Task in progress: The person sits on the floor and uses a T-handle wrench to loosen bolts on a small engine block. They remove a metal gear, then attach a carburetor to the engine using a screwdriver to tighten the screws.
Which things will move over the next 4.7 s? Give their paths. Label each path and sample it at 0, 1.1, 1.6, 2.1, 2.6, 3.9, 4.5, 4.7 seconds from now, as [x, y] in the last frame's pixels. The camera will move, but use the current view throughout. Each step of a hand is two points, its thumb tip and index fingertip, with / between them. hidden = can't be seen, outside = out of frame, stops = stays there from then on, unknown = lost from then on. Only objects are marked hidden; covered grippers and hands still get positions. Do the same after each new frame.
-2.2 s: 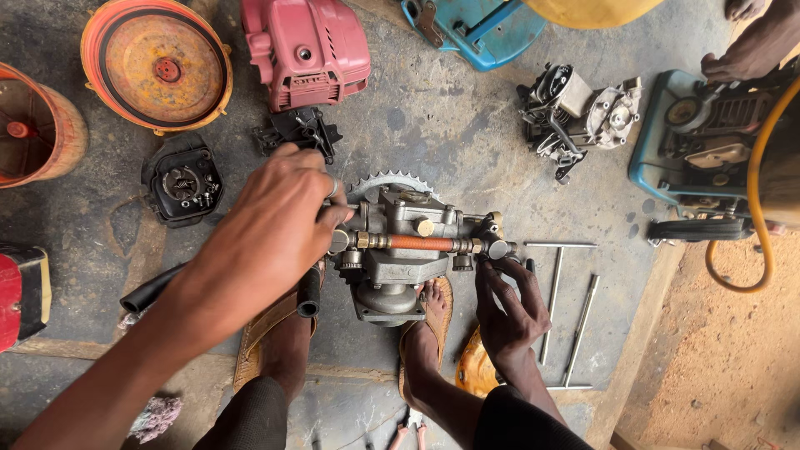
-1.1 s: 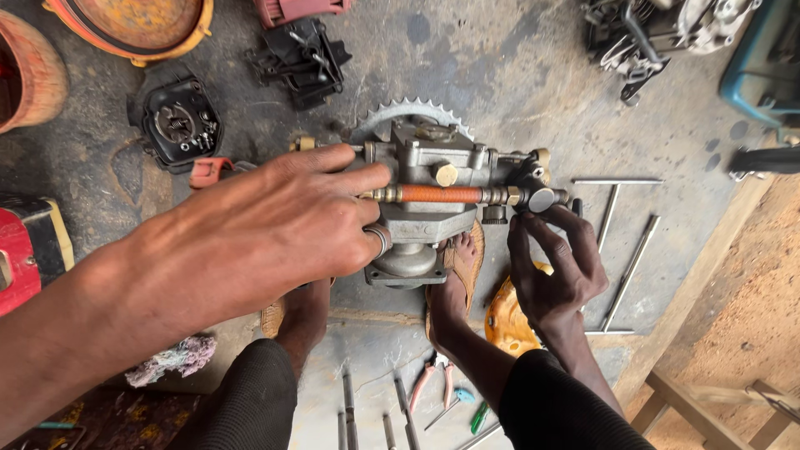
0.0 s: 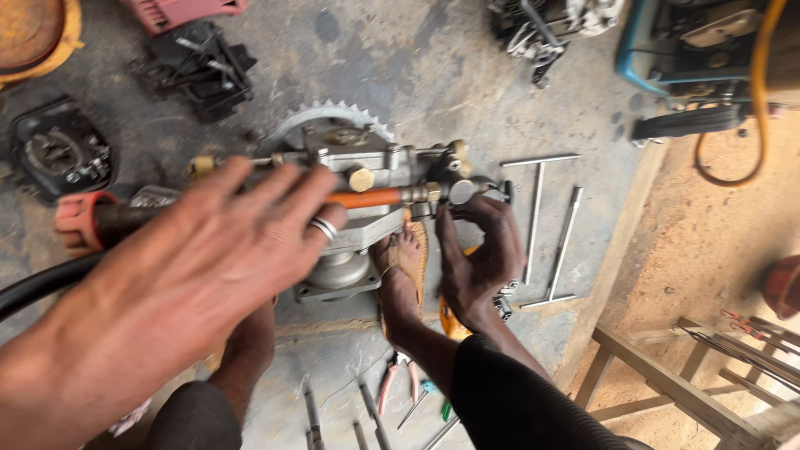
steel T-handle wrench: [564, 247] [564, 247] [564, 247] [577, 228] [684, 294] [595, 406] [646, 428] outside
right hand: [444, 208]/[460, 202] [460, 206]/[473, 198] [562, 243]/[576, 235] [569, 265]/[581, 258] [747, 323]/[721, 314] unknown

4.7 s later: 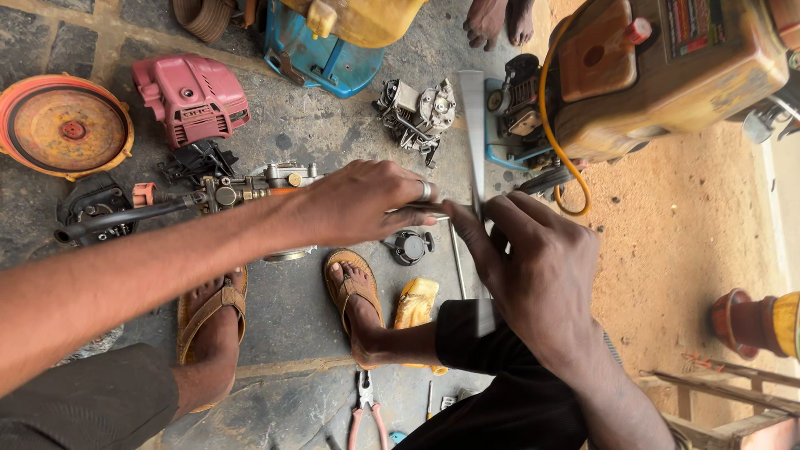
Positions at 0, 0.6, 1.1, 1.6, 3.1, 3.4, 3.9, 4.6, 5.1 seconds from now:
steel T-handle wrench: [450, 210] [461, 214] [460, 217] [453, 207] [430, 196] [442, 178] [416, 186] [426, 174] [423, 154]
left hand: [426, 227]/[414, 215] [425, 219]/[413, 215] [410, 213]/[406, 221] [388, 195]/[390, 212] [341, 232]/[341, 179] [344, 223]/[341, 171] [353, 217]/[336, 173] [358, 211]/[345, 162] [377, 183]/[376, 180]
right hand: [464, 215]/[485, 218] [495, 188]/[510, 207] [485, 234]/[487, 207] [489, 227]/[473, 182] [465, 191]/[493, 188] [477, 168]/[506, 155] [440, 207]/[454, 183] [440, 156]/[468, 159] [453, 150]/[474, 142]

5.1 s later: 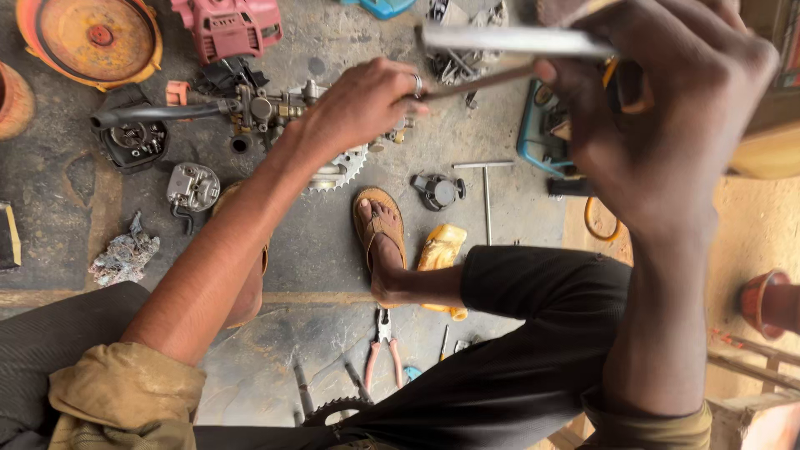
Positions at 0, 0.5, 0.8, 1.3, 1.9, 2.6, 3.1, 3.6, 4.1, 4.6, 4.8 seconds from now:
steel T-handle wrench: [500, 77] [519, 83] [503, 106] [558, 97] [544, 67] [546, 65] [520, 69] [487, 49] [497, 59] [473, 38] [477, 42]
left hand: [421, 109]/[419, 105] [402, 101]/[412, 92] [468, 116]/[469, 105] [528, 107]/[530, 92] [502, 92]/[502, 75] [502, 92]/[508, 72] [477, 96]/[476, 81] [391, 145]/[382, 99] [389, 136]/[380, 95] [380, 137]/[371, 98] [378, 131]/[368, 99]
right hand: [551, 75]/[582, 68] [550, 78]/[570, 81] [534, 73]/[551, 79] [591, 74]/[631, 111] [591, 74]/[595, 13] [596, 86]/[594, 17] [557, 27]/[585, 79] outside [563, 29]/outside [503, 0]/outside [510, 1]/[525, 0]

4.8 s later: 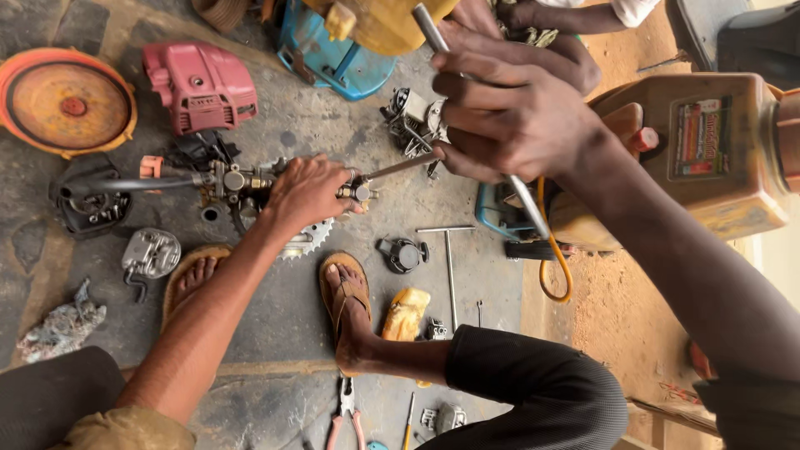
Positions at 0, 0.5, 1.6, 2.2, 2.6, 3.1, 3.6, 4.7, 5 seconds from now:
steel T-handle wrench: [428, 159] [429, 143] [435, 154] [437, 138] [414, 147] [346, 133] [271, 148] [261, 177] [265, 173]
left hand: [353, 213]/[344, 185] [365, 219]/[348, 192] [352, 215]/[338, 181] [351, 203]/[325, 180] [355, 208]/[334, 179] [303, 179]/[302, 162] [242, 193]/[239, 181] [219, 191]/[240, 170] [217, 193]/[234, 185]
right hand: [451, 131]/[463, 130] [432, 147]/[445, 74] [434, 152]/[429, 145] [470, 87]/[470, 59] [450, 61]/[465, 68] [371, 62]/[397, 114] [244, 90]/[250, 95] [271, 214]/[278, 188] [283, 204]/[286, 182]

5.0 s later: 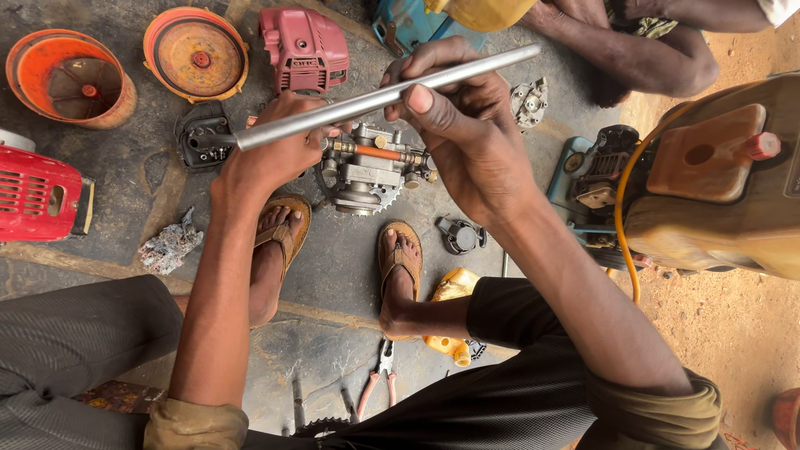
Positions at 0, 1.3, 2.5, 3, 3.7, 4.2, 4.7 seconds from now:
steel T-handle wrench: [379, 101] [344, 107] [388, 109] [385, 97] [369, 97] [382, 71] [363, 91]
left hand: [322, 124]/[337, 121] [350, 133]/[347, 116] [368, 122]/[374, 97] [365, 115]/[369, 96] [360, 112]/[363, 96] [355, 119]/[348, 106] [363, 113]/[362, 90]
right hand: [417, 105]/[419, 89] [378, 120]/[378, 81] [429, 84]/[446, 69] [464, 106]/[465, 70] [408, 82]/[425, 65] [416, 109]/[406, 72] [404, 112]/[430, 94]

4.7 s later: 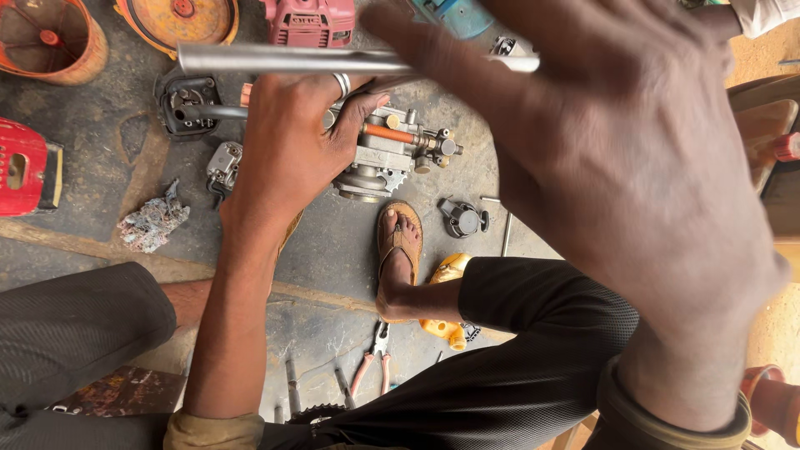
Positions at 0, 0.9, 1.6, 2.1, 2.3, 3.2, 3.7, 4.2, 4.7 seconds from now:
steel T-handle wrench: [388, 75] [398, 34] [368, 80] [389, 153] [386, 141] [390, 122] [384, 110] [401, 159] [426, 177]
left hand: [381, 98]/[381, 69] [325, 150]/[333, 82] [330, 145]/[323, 94] [331, 142]/[309, 93] [329, 140]/[320, 94] [343, 125]/[343, 101] [335, 109]/[346, 90] [340, 142]/[351, 129] [381, 171]/[386, 146]
right hand: [448, 115]/[486, 92] [430, 28]/outside [373, 81]/[414, 37] [353, 52]/[345, 46] [371, 44]/[352, 39] [495, 47]/[431, 45] [407, 56]/[412, 58] [495, 134]/[470, 145] [380, 170]/[438, 154]

